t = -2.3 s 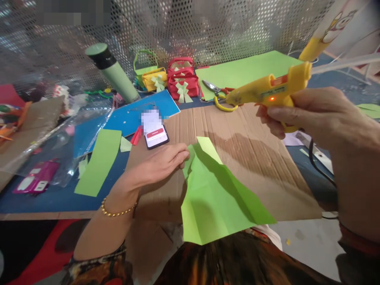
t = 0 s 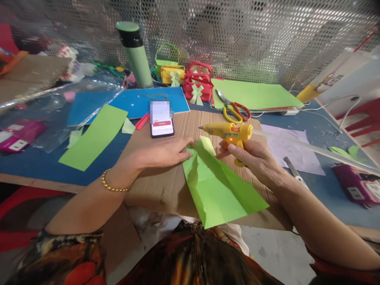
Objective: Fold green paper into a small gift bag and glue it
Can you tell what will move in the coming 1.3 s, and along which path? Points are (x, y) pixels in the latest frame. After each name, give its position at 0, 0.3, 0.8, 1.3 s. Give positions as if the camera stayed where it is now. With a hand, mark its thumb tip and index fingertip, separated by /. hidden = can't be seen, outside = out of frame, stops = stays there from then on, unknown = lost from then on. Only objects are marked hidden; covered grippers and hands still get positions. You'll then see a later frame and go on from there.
creased green paper sheet: (218, 187) (218, 187) (218, 187) (226, 178)
yellow hot glue gun: (232, 133) (232, 133) (233, 133) (251, 117)
left hand: (191, 153)/(194, 147) (187, 148)/(193, 143) (195, 154)/(195, 154) (265, 270)/(251, 231)
right hand: (224, 145)/(220, 151) (225, 145)/(220, 153) (225, 144)/(220, 151) (244, 126)/(238, 135)

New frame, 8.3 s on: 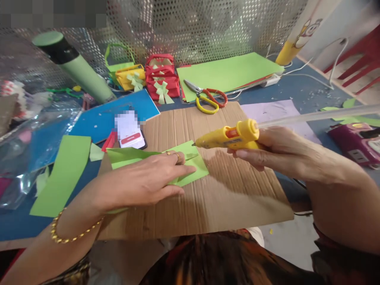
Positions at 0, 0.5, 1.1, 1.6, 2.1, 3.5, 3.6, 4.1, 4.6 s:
creased green paper sheet: (153, 155) (184, 162) (161, 158) (160, 160) (153, 165) (166, 188) (166, 188) (168, 185) (189, 249)
yellow hot glue gun: (233, 137) (239, 133) (241, 131) (238, 132) (249, 121) (280, 120) stops
left hand: (182, 186)/(194, 174) (178, 182)/(192, 175) (186, 189)/(190, 181) (187, 192)/(190, 179) (191, 177)/(194, 173) (100, 200)/(118, 178) (108, 209)/(122, 182) (146, 216)/(153, 213) (145, 234)/(164, 213)
right hand: (230, 151)/(245, 161) (240, 153)/(251, 161) (240, 150)/(250, 157) (237, 151)/(245, 158) (244, 137)/(251, 148) (265, 158)/(257, 155) (238, 203)/(233, 197) (216, 210)/(216, 211) (238, 187)/(232, 189)

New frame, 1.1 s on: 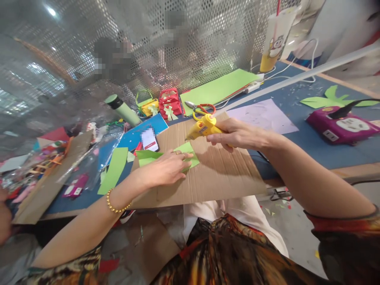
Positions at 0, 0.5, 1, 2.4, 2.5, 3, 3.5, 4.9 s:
creased green paper sheet: (166, 154) (165, 155) (161, 157) (166, 168) (166, 168) (170, 169) (173, 191) (179, 187)
yellow hot glue gun: (204, 127) (203, 129) (208, 121) (257, 117) stops
left hand: (184, 175)/(188, 171) (185, 177)/(188, 170) (186, 165)/(190, 164) (133, 180)/(143, 170) (137, 187)/(145, 172) (157, 189)/(162, 189) (150, 179)/(161, 173) (172, 163)/(182, 164)
right hand: (206, 139)/(216, 144) (206, 141)/(215, 145) (209, 132)/(218, 138) (226, 143)/(226, 143) (207, 172)/(211, 174) (200, 184)/(204, 188) (210, 165)/(211, 169) (174, 166)/(172, 171)

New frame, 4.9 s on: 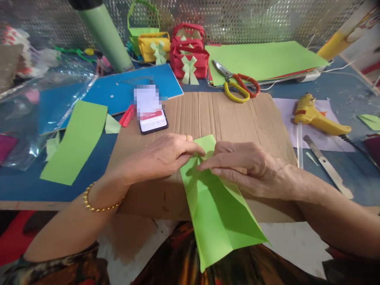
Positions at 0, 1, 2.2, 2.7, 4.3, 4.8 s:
creased green paper sheet: (221, 207) (221, 205) (215, 198) (216, 201) (208, 194) (207, 193)
left hand: (192, 154)/(204, 157) (193, 150)/(205, 153) (189, 153)/(208, 155) (188, 159)/(208, 169) (188, 164)/(196, 171) (181, 168)/(197, 172)
right hand: (214, 168)/(203, 174) (211, 156)/(223, 164) (216, 142)/(209, 165) (218, 146)/(209, 169) unknown

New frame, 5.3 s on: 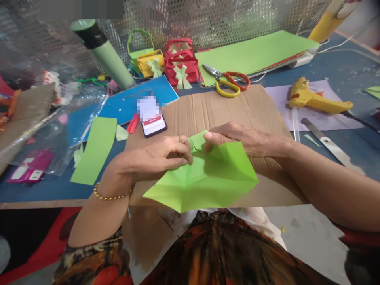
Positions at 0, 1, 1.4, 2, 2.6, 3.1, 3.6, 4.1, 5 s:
creased green paper sheet: (205, 176) (203, 170) (203, 174) (200, 181) (201, 180) (208, 188) (215, 190) (217, 189) (222, 191)
left hand: (188, 160)/(191, 168) (189, 157)/(188, 157) (192, 152)/(194, 149) (193, 149)/(189, 151) (189, 146)/(194, 146) (185, 145)/(192, 146) (181, 152)/(197, 160) (184, 150)/(197, 158) (179, 149)/(193, 160)
right hand: (198, 137)/(209, 156) (195, 140)/(208, 155) (194, 139)/(210, 155) (194, 141)/(211, 154) (194, 141)/(208, 154) (195, 136)/(207, 153) (196, 138)/(205, 153) (197, 138)/(205, 153) (194, 146)/(203, 158)

